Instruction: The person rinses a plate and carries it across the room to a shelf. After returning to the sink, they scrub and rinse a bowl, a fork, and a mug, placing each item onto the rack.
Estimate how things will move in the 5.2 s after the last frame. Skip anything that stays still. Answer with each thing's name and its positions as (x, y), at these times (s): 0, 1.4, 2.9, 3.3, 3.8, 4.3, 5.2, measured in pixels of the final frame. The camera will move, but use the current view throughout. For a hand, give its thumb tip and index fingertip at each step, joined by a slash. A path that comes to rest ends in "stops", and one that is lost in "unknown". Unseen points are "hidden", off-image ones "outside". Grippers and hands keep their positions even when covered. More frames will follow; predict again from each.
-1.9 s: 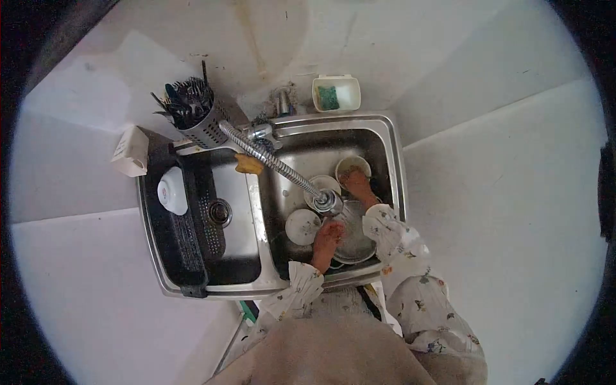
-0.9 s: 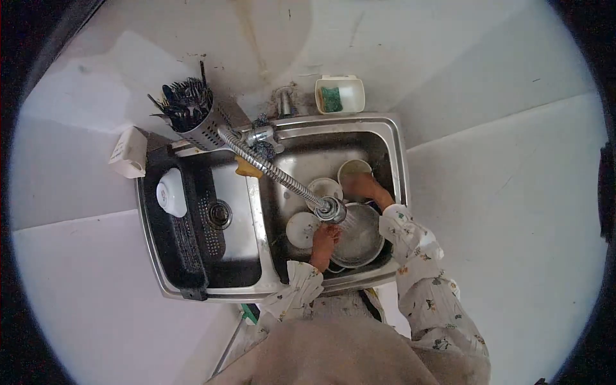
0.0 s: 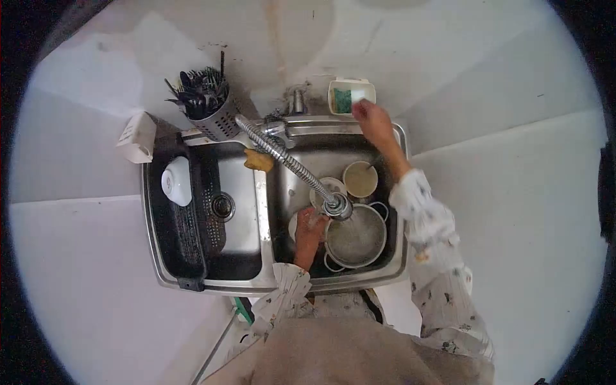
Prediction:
green and yellow sponge: (343, 100) (306, 229) (309, 226) (326, 218) (332, 236) (350, 92) hidden
small clear glass cup: (317, 218) (304, 232) (298, 237) (297, 232) (296, 231) (313, 230) (348, 236)
left hand: (323, 215)/(315, 208) (296, 217)/(309, 217) (300, 235)/(302, 230) (285, 232)/(289, 228) (284, 228)/(288, 227) (298, 237)/(303, 233) (358, 218)/(365, 220)
right hand: (352, 112)/(355, 108) (309, 233)/(307, 224) (301, 235)/(303, 224) (317, 227)/(317, 221) (334, 238)/(336, 231) (354, 107)/(360, 92) (350, 230)/(356, 225)

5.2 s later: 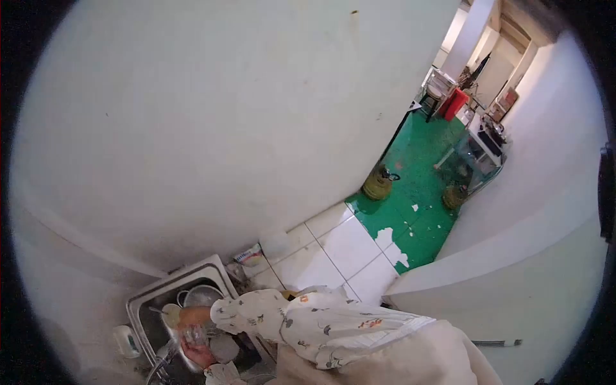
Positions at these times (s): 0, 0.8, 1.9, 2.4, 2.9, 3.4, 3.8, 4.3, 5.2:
small clear glass cup: (196, 336) hidden (187, 348) (179, 340) (185, 337) (204, 368) outside outside outside
metal eating utensil: (158, 319) (158, 319) (158, 319) (158, 319) (158, 319) (158, 319) (158, 319) (158, 311) (203, 334)
left hand: (180, 336)/(182, 327) (181, 342)/(184, 333) (180, 357)/(176, 344) (171, 354)/(166, 339) (186, 352)/(180, 341) (201, 366)/outside outside outside (198, 331)/(196, 326)
right hand: (187, 341)/(185, 335) (201, 355)/(197, 350) (181, 351)/(182, 352) (182, 349)/(179, 343) (182, 340)/(180, 338) (188, 343)/(191, 341) (178, 320)/(180, 317) (166, 311)/(164, 311) (155, 323)/(156, 320)

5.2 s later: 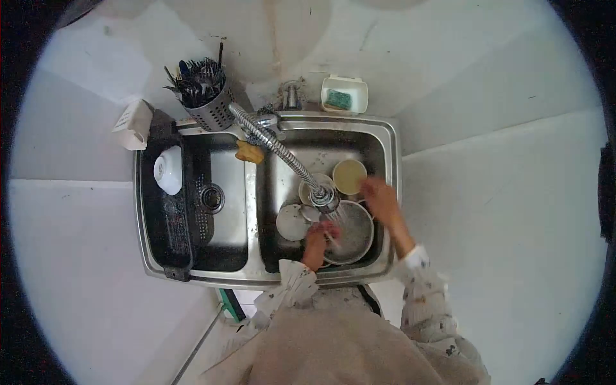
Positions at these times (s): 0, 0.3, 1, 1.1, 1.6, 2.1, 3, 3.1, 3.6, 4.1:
green and yellow sponge: (338, 99) (333, 98) (319, 216) (307, 221) (306, 229) (302, 221) (338, 98) stops
metal eating utensil: (318, 222) (288, 222) (303, 219) (303, 227) (297, 227) (294, 231) (302, 216) (311, 216) (329, 212) (325, 211)
left hand: (323, 220)/(329, 217) (289, 227)/(295, 225) (303, 226)/(305, 227) (304, 228)/(304, 229) (295, 230)/(297, 230) (293, 234)/(294, 236) (295, 230)/(301, 231) (305, 230)/(308, 230) (332, 216)/(330, 209) (330, 214)/(328, 215)
right hand: (359, 183)/(360, 181) (334, 99)/(338, 91) (321, 219)/(324, 206) (312, 223)/(312, 210) (307, 211)/(304, 213) (302, 212)/(302, 214) (342, 105)/(349, 97) (337, 138)/(341, 131) (333, 197)/(333, 187) (326, 215)/(324, 207)

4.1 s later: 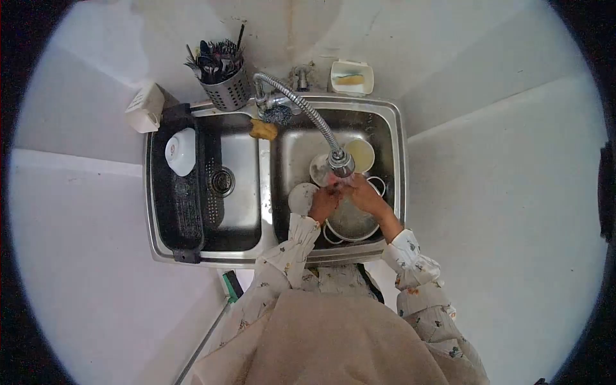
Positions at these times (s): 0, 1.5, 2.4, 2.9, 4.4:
left hand: (342, 190)/(339, 191) (296, 204)/(296, 195) (330, 211)/(324, 199) (330, 210)/(324, 205) (330, 209)/(322, 208)
right hand: (340, 185)/(338, 179) (275, 170)/(269, 166) (353, 207)/(359, 192) (343, 213)/(345, 206) (356, 144)/(359, 143)

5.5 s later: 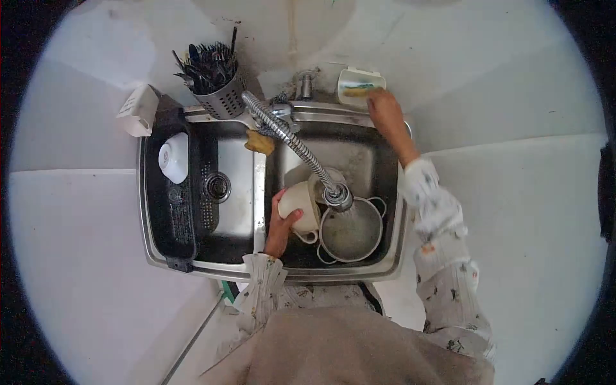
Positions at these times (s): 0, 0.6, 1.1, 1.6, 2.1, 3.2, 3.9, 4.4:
green and yellow sponge: (359, 90) (385, 172) (308, 217) (298, 226) (305, 234) hidden (314, 221) (313, 197)
large cream mug: (299, 207) (306, 215) (308, 218) (302, 221) (297, 219) (310, 216) (305, 214) (309, 229)
left hand: (300, 208)/(288, 188) (278, 210)/(298, 202) (284, 209)/(304, 205) (278, 209)/(300, 207) (271, 208)/(294, 204) (288, 206)/(308, 205) (294, 208)/(303, 200) (299, 221)/(307, 213)
right hand: (368, 99)/(369, 95) (394, 167)/(388, 167) (304, 221)/(306, 211) (301, 233)/(298, 224) (308, 232)/(306, 227) (303, 213)/(309, 206) (326, 224)/(331, 215) (321, 206)/(318, 197)

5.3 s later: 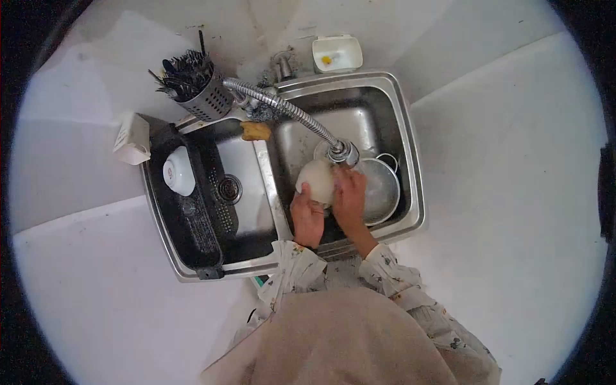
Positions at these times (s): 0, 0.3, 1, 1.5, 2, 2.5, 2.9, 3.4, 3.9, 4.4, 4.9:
green and yellow sponge: (338, 170) (338, 140) (336, 60) stops
large cream mug: (317, 183) (320, 187) (316, 186) (355, 182) (362, 187) (348, 179) (350, 181) (352, 178) (351, 178) (350, 180) (332, 195)
left hand: (301, 185)/(310, 178) (315, 189)/(315, 182) (296, 180)/(303, 175) (335, 167)/(340, 163) (341, 148)/(351, 147) (322, 165)/(339, 157) (329, 171)/(338, 161) (324, 170)/(342, 158) (331, 166)/(341, 160) (321, 165)/(339, 159) (304, 188)/(321, 185)
right hand: (335, 181)/(340, 169) (331, 180)/(326, 168) (342, 62)/(341, 58) (354, 162)/(354, 149) (376, 167)/(368, 168) (345, 191)/(346, 184) (348, 182)/(342, 166) (341, 198)/(346, 189) (344, 194)/(346, 184) (337, 181)/(342, 178) (339, 178)/(339, 185)

